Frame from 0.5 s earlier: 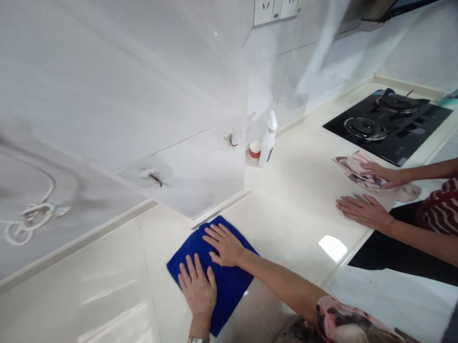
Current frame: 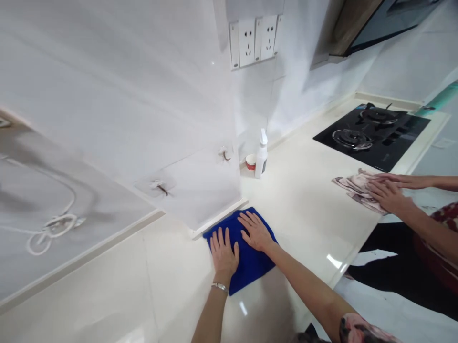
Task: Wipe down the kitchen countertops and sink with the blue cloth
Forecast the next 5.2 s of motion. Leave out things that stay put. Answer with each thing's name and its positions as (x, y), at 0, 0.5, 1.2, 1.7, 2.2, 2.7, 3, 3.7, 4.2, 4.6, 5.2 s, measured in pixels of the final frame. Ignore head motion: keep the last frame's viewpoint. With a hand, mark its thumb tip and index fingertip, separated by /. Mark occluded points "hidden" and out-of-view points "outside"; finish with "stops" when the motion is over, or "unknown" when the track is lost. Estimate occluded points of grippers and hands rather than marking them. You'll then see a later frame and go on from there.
blue cloth: (240, 250) (276, 276) (235, 341) (223, 342) (256, 315) (274, 275) (281, 273) (204, 318) outside (160, 292) (164, 244)
left hand: (233, 242)/(226, 229) (268, 268)/(263, 247) outside/(215, 322) outside/(208, 325) (255, 315)/(245, 297) (269, 272)/(266, 253) (276, 270)/(276, 252) (195, 324)/(191, 302) (177, 308)/(171, 291) (181, 258)/(177, 245) (179, 219)/(178, 211)
right hand: (243, 231)/(237, 218) (281, 257)/(278, 240) (234, 313)/(226, 289) (228, 326)/(221, 296) (261, 302)/(250, 279) (284, 265)/(276, 248) (293, 265)/(285, 247) (279, 278)/(271, 262) (288, 285)/(280, 271) (287, 284)/(279, 267) (291, 284)/(283, 267)

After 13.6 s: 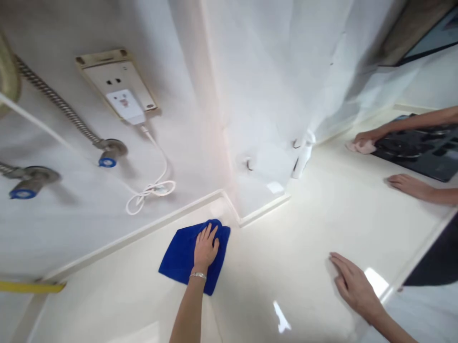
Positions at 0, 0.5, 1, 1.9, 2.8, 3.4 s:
blue cloth: (196, 254) (258, 287) (278, 297) (225, 244) (212, 220) (238, 259)
left hand: (215, 238)/(216, 227) (282, 281)/(287, 261) (290, 288)/(286, 268) (235, 234)/(234, 226) (224, 212)/(224, 203) (252, 251)/(245, 237)
right hand: (338, 276)/(329, 258) (340, 273)/(329, 256) (364, 264)/(358, 248) (367, 265)/(364, 250) (366, 266)/(362, 245) (368, 262)/(364, 247)

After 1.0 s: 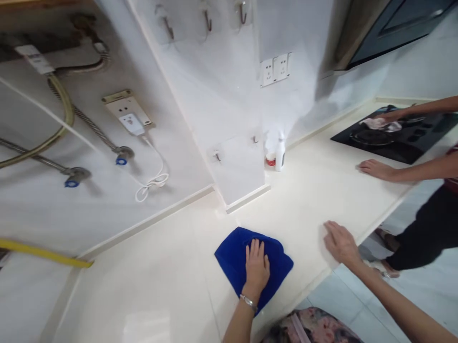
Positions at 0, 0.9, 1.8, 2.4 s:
blue cloth: (253, 265) (214, 229) (205, 211) (223, 239)
left hand: (262, 257)/(261, 243) (222, 220)/(222, 215) (214, 204)/(215, 197) (235, 232)/(230, 222)

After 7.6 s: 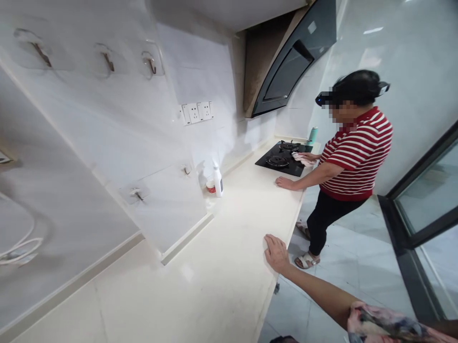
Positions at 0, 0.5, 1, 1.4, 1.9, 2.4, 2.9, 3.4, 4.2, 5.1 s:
blue cloth: hidden hidden outside (229, 306) (256, 268) (243, 318) outside outside (176, 289) (226, 297)
right hand: (270, 249)/(263, 238) (276, 236)/(273, 228) stops

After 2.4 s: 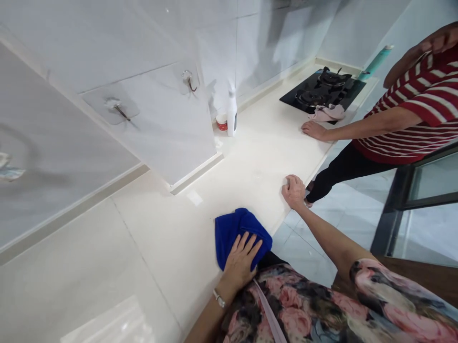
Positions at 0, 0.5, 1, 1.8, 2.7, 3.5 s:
blue cloth: (242, 242) (186, 315) (185, 270) (182, 215) (228, 227) (233, 224)
left hand: (255, 264)/(261, 241) (200, 328)/(204, 300) unknown
right hand: (287, 186)/(286, 178) (287, 187)/(286, 179) (285, 187)/(284, 179) (285, 188)/(285, 179) (284, 187)/(283, 179) (237, 180)/(231, 179)

